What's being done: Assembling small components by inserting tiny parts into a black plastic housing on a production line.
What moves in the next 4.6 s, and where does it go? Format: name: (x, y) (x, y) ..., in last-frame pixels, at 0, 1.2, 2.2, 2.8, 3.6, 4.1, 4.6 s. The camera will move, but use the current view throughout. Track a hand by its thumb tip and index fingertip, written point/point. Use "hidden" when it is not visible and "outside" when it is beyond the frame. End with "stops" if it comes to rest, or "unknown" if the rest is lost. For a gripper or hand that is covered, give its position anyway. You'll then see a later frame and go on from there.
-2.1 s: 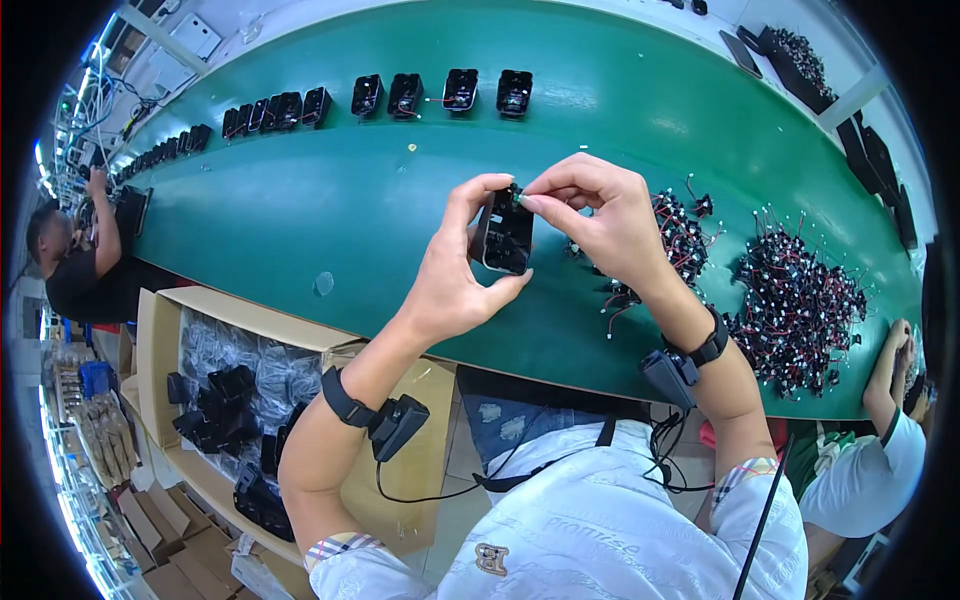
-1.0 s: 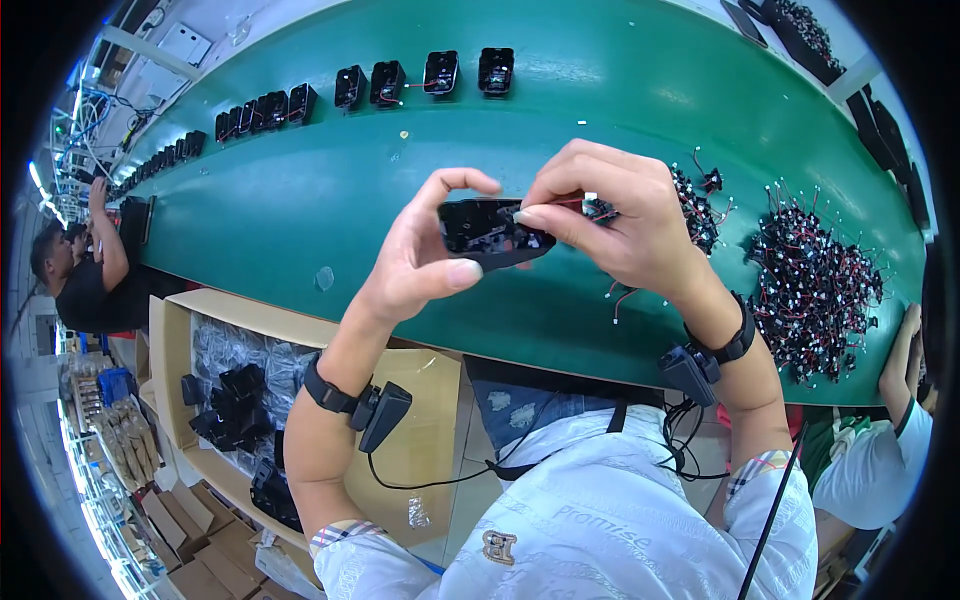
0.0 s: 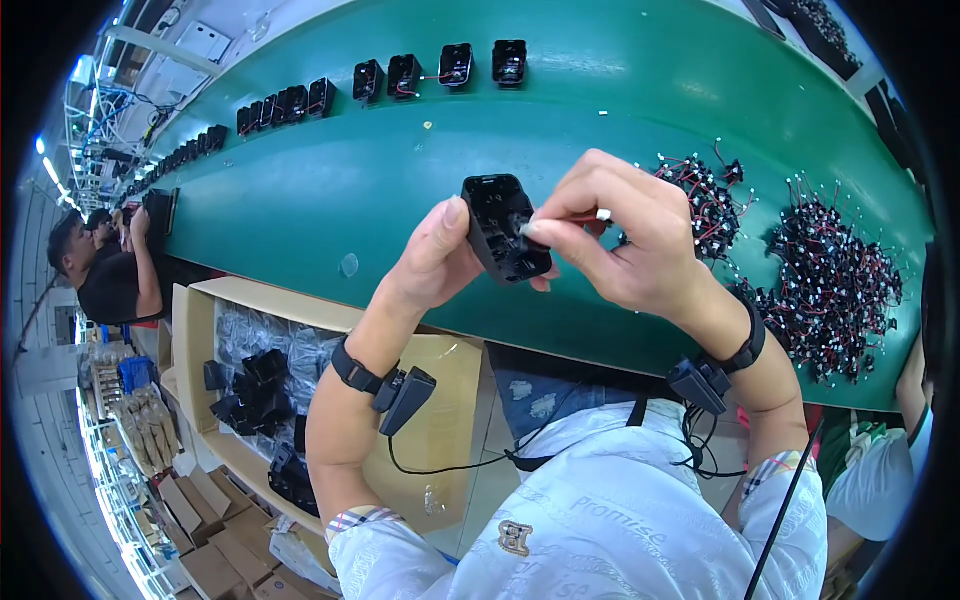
black plastic housing: (506, 228) (515, 204) (537, 107) (481, 262) (492, 106) (545, 56) (519, 58)
black plastic housing: hidden hidden (253, 252) (253, 252) (253, 252) (291, 206) (249, 356)
left hand: (442, 189)/(534, 204) (481, 158)/(536, 207) (347, 436)/(321, 402) (488, 298)/(463, 214) (438, 227)/(401, 179) (315, 211)/(281, 201) (292, 364)/(255, 331)
right hand: (538, 223)/(549, 217) (551, 238)/(547, 223) (591, 85)/(533, 94) (528, 260)/(493, 264) (515, 159)/(504, 120) (549, 82)/(550, 60) (307, 190)/(301, 179)

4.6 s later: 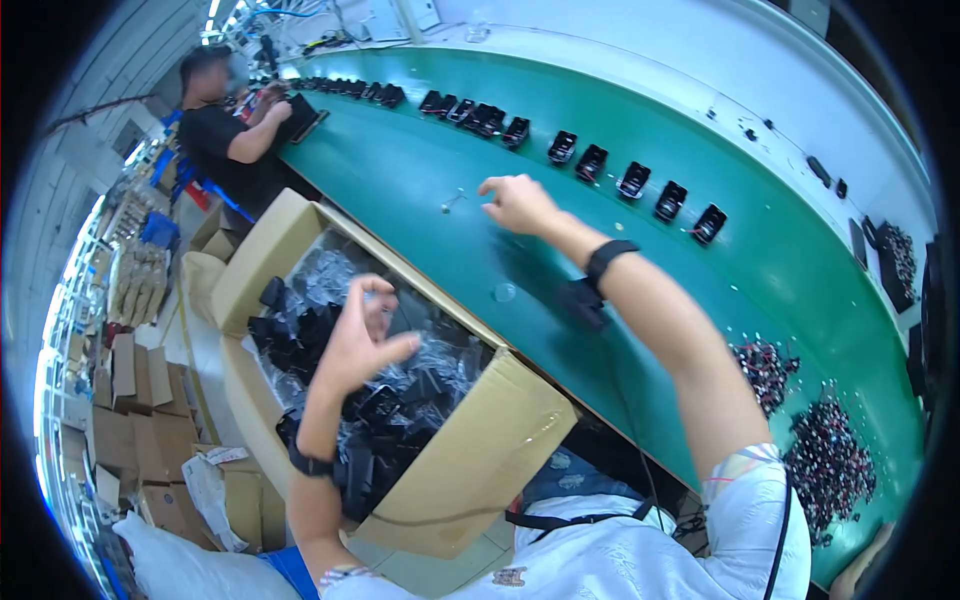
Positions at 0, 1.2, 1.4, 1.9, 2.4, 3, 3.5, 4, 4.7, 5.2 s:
black plastic housing: (378, 310) (555, 318) (555, 301) (461, 360) (336, 414) (377, 367) (664, 353) (663, 363) (680, 357) (676, 363)
black plastic housing: hidden hidden hidden hidden hidden (601, 269) (660, 278) stops
small wired circuit board: hidden hidden hidden hidden hidden hidden (699, 357) (687, 361) (672, 375) (675, 371)
left hand: (414, 343)/(392, 293) (558, 342)/(558, 273) (555, 328)/(559, 265) (481, 399)/(481, 322) (368, 440)/(329, 391) (403, 405)/(376, 336) (647, 381)/(668, 319) (650, 394)/(670, 331) (663, 395)/(691, 325) (662, 396)/(689, 329)

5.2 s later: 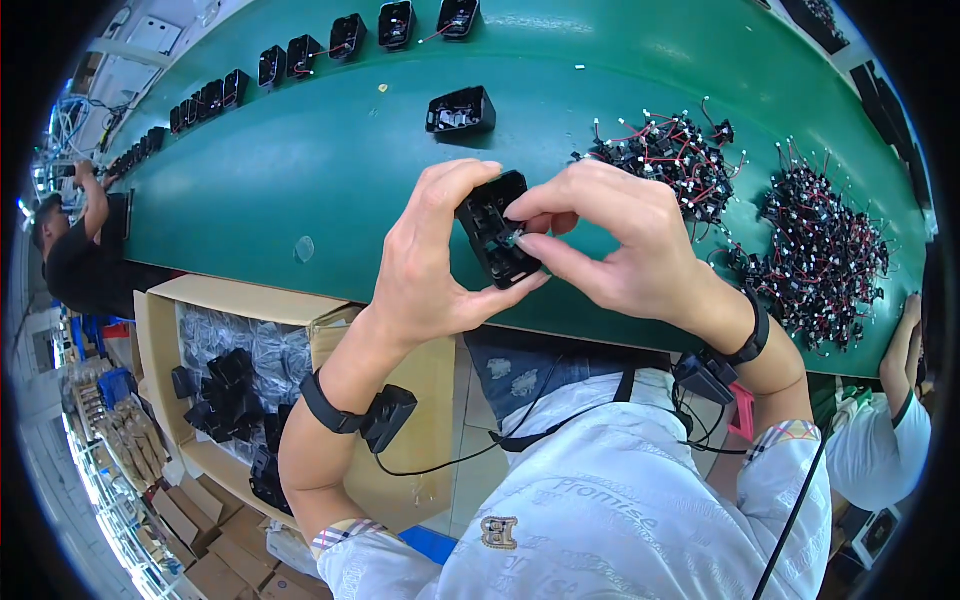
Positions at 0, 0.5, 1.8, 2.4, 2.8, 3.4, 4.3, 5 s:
black plastic housing: (501, 228) (518, 231) (503, 270) (462, 341) (495, 1) (470, 8) stops
black plastic housing: (461, 112) (461, 112) (461, 112) (461, 112) (461, 112) (461, 112) (447, 188) (461, 181)
small wired circuit board: hidden hidden hidden hidden hidden hidden (551, 166) (511, 208)
left hand: (530, 268)/(497, 166) (532, 271)/(518, 173) (563, 306)/(506, 164) (586, 353)/(491, 184) (274, 271)/(245, 245) (290, 386)/(261, 363) (486, 202)/(450, 147) (499, 204)/(470, 156)
right hand: (538, 236)/(529, 217) (538, 253)/(527, 235) (523, 269)/(513, 258) (573, 351)/(525, 319) (514, 29)/(518, 12) (535, 55)/(517, 30) (551, 189)/(559, 151) (521, 204)/(519, 191)

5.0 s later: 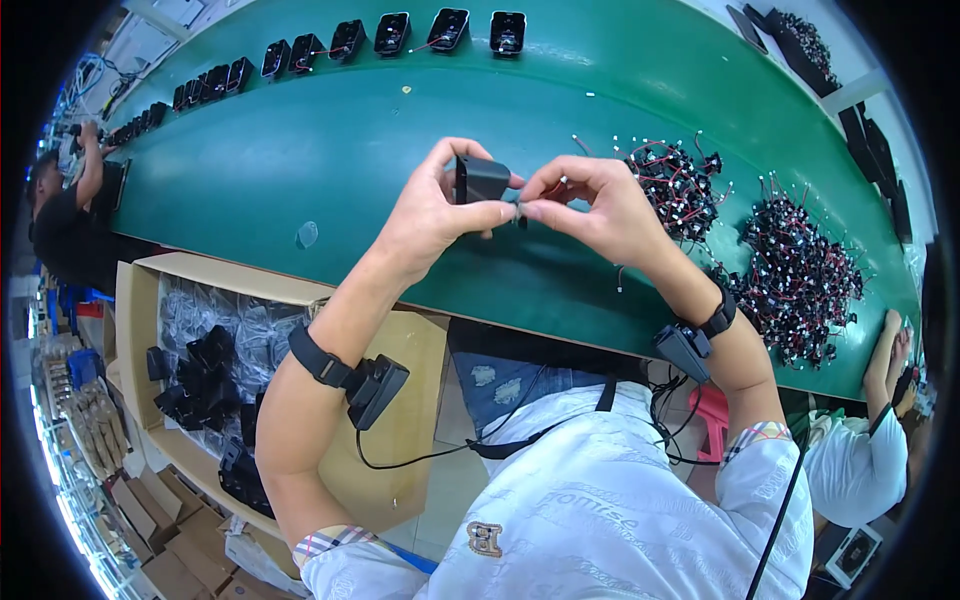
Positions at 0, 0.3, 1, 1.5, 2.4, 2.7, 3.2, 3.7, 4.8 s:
black plastic housing: (482, 181) (483, 181) (465, 178) (489, 193) (522, 186) (528, 187) (540, 201) (541, 194) (530, 39)
small wired circuit board: (521, 213) (518, 209) (507, 215) (539, 187) (539, 201) (516, 208) hidden hidden hidden
left hand: (513, 207)/(487, 161) (515, 199)/(494, 164) (500, 188)/(476, 168) (505, 218)/(483, 164) (520, 225)/(486, 166) (515, 230)/(490, 177) (522, 237)/(519, 185) (515, 231)/(524, 164) (442, 180)/(420, 138)
right hand: (531, 210)/(529, 199) (541, 201)/(539, 193) (524, 226)/(518, 199) (558, 178)/(534, 177) (554, 201)/(571, 195) (536, 212)/(556, 207) (538, 221)/(546, 206) (569, 188)/(527, 209) (531, 63)/(531, 36)

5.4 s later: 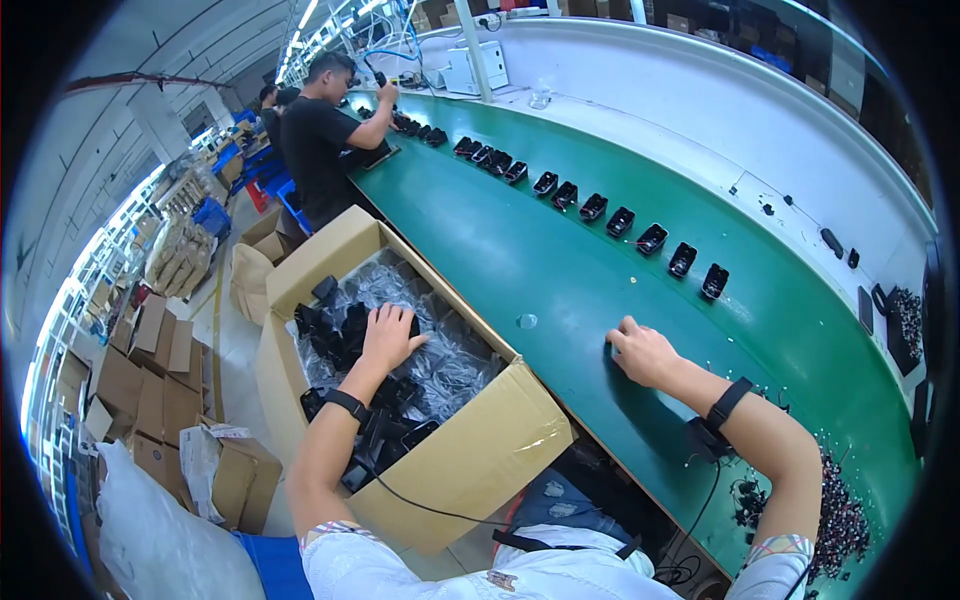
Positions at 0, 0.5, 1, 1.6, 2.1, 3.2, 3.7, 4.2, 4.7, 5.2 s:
black plastic housing: (405, 324) (615, 344) (661, 361) (654, 363) (669, 365) (675, 370) (675, 372) (675, 378) (665, 365) (653, 371)
small wired circuit board: (614, 348) (676, 356) (677, 363) (679, 372) (693, 354) (688, 357) (683, 362) hidden hidden hidden
left hand: (424, 338)/(406, 312) (650, 330)/(636, 333) (686, 350)/(692, 344) (665, 379)/(670, 364) (671, 391)/(682, 335) (672, 414)/(689, 333) (671, 411)/(695, 334) (668, 412)/(702, 337) (646, 398)/(686, 343) (636, 309)/(682, 366)
right hand: (616, 360)/(613, 339) (671, 369)/(671, 352) (692, 362)/(689, 332) (681, 378)/(682, 368) (696, 363)/(696, 357) (687, 369)/(692, 362) (681, 375)/(688, 367) (675, 378)/(683, 369) (680, 387)/(684, 356) (658, 405)/(662, 381)

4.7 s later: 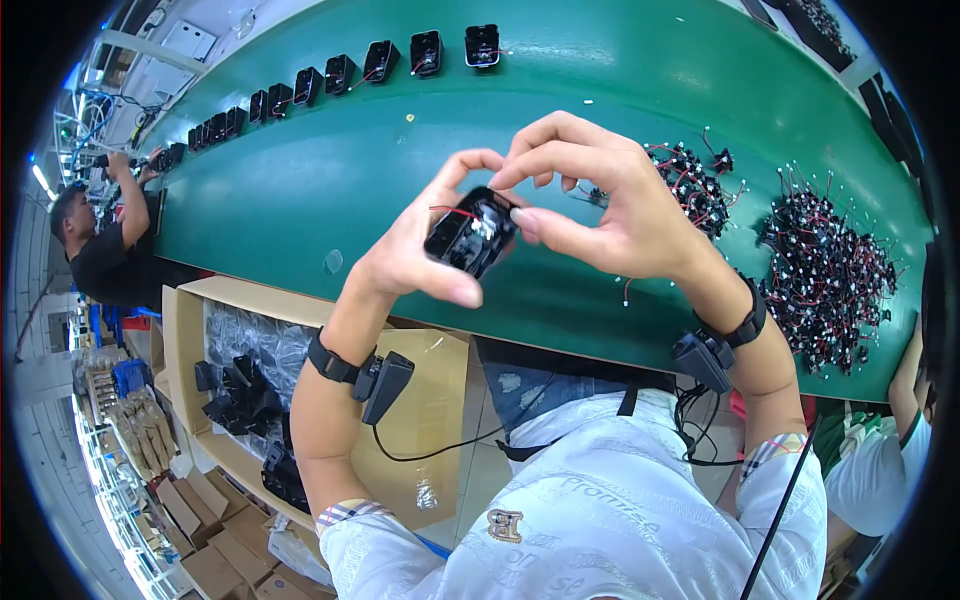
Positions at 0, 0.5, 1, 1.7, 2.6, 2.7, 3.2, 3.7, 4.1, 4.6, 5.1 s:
black plastic housing: (471, 235) (456, 261) (483, 178) (493, 176) (535, 30) (535, 29) (510, 43) stops
black plastic housing: hidden hidden hidden hidden hidden hidden (264, 409) (394, 240) (510, 221) (486, 217) (500, 217)
small wired circuit board: hidden hidden hidden hidden hidden hidden hidden hidden (596, 186) (576, 184) (557, 197)
left hand: (477, 301)/(508, 154) (354, 201)/(525, 187) (429, 129)/(487, 165) (450, 144)/(511, 137) (271, 272)/(266, 246) (245, 346)/(233, 328) (273, 414)/(259, 407) (365, 248)/(371, 197) (496, 231)/(509, 194) (469, 197)/(484, 186) (464, 198)/(489, 171)
right hand: (531, 236)/(505, 188) (513, 285)/(490, 252) (512, 209)/(500, 177) (525, 221)/(527, 153) (542, 58)/(543, 34) (540, 54)/(542, 32) (566, 62)/(565, 41) (599, 183)/(598, 166) (601, 191)/(587, 167) (599, 192)/(582, 183) (575, 210)/(571, 189)

